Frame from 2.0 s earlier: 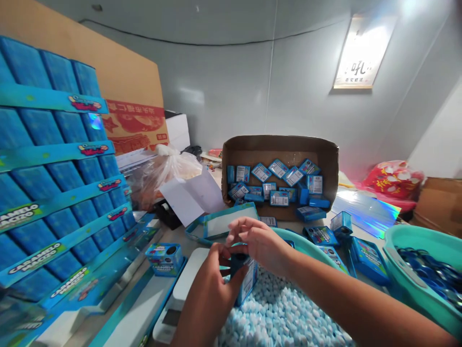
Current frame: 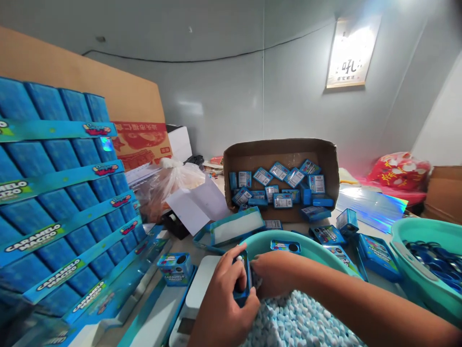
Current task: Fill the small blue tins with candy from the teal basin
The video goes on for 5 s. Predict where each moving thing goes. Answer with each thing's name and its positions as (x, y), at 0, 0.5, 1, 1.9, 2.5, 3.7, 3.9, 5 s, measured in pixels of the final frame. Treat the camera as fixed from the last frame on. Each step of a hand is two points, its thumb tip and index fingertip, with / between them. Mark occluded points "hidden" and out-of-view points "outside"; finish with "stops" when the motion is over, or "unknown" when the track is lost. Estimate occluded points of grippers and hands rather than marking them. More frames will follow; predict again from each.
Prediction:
small blue candy tin: (242, 276) (242, 277) (243, 276) (246, 278) (242, 289) (238, 288) stops
left hand: (248, 289)/(241, 291) (253, 279)/(245, 284) (253, 281)/(244, 288) (251, 279)/(245, 278) (250, 277)/(232, 248) (251, 280)/(241, 253) (249, 280)/(241, 252) (243, 273)/(231, 244)
right hand: (254, 295)/(260, 289) (277, 341)/(274, 300) (280, 339)/(280, 311) (259, 254)/(256, 256) (239, 268)/(237, 265) (241, 270)/(234, 269) (241, 268)/(235, 269) (235, 269)/(231, 276)

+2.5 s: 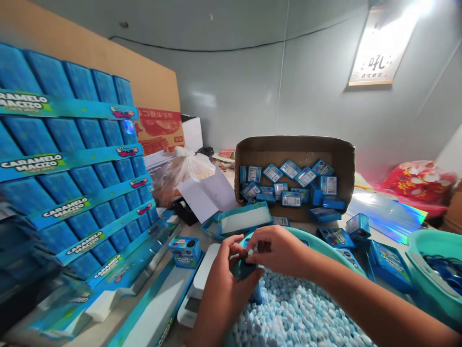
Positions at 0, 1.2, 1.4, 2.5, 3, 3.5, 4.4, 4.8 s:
small blue candy tin: (250, 277) (247, 274) (248, 272) (247, 271) (208, 244) (211, 257) stops
left hand: (258, 266)/(242, 238) (260, 269)/(250, 243) (258, 269)/(251, 242) (252, 262)/(241, 234) (206, 244)/(204, 229) (211, 247)/(212, 239) (160, 248)/(162, 251) (167, 245)/(172, 246)
right hand: (248, 257)/(246, 254) (250, 259)/(243, 258) (250, 257)/(244, 257) (246, 257)/(241, 263) (250, 274)/(244, 265) (271, 309)/(257, 304) (261, 274)/(262, 280) (255, 259)/(251, 261)

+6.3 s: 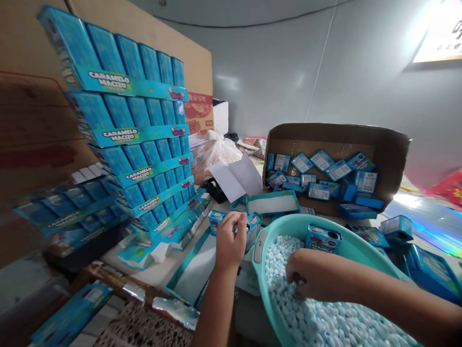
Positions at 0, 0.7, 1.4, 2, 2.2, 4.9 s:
left hand: (244, 215)/(248, 225) (213, 216)/(224, 218) (254, 218)/(254, 212) (261, 223)/(256, 227) (249, 216)/(250, 213) (239, 216)/(249, 216)
right hand: (303, 298)/(296, 296) (253, 228)/(250, 225) (281, 284)/(274, 273) (294, 290)/(289, 292) (291, 266)/(281, 270) unknown

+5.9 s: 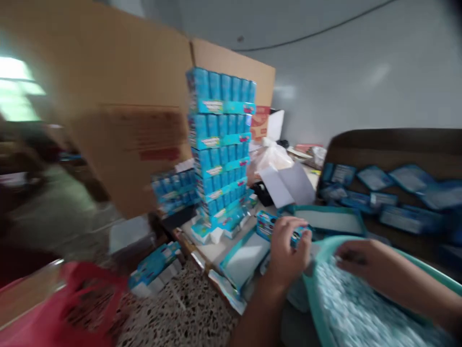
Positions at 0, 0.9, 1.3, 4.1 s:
left hand: (307, 234)/(309, 227) (335, 256)/(336, 240) (336, 256)/(335, 241) (336, 264)/(339, 263)
right hand: (331, 259)/(340, 267) (328, 245)/(331, 246) (330, 241)/(329, 245) unknown

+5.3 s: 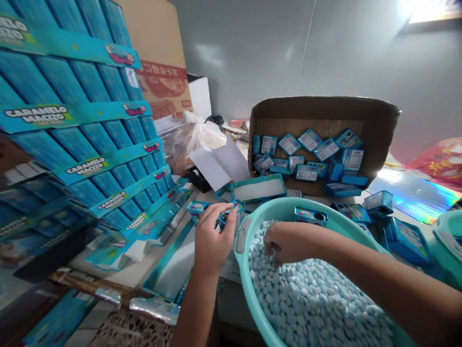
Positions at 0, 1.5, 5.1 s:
left hand: (233, 210)/(234, 207) (245, 226)/(255, 220) unknown
right hand: (277, 270)/(269, 257) (255, 202)/(246, 219) (250, 229)/(238, 218)

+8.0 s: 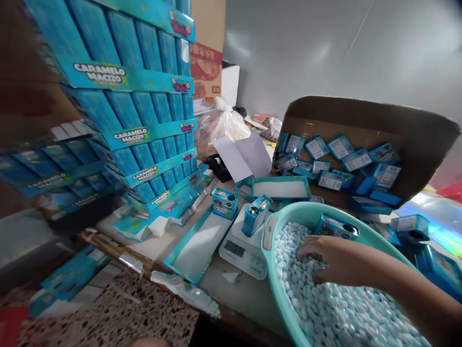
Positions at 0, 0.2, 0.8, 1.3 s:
right hand: (315, 280)/(298, 263) (317, 284)/(299, 260) (308, 271)/(291, 245) (312, 267)/(311, 264)

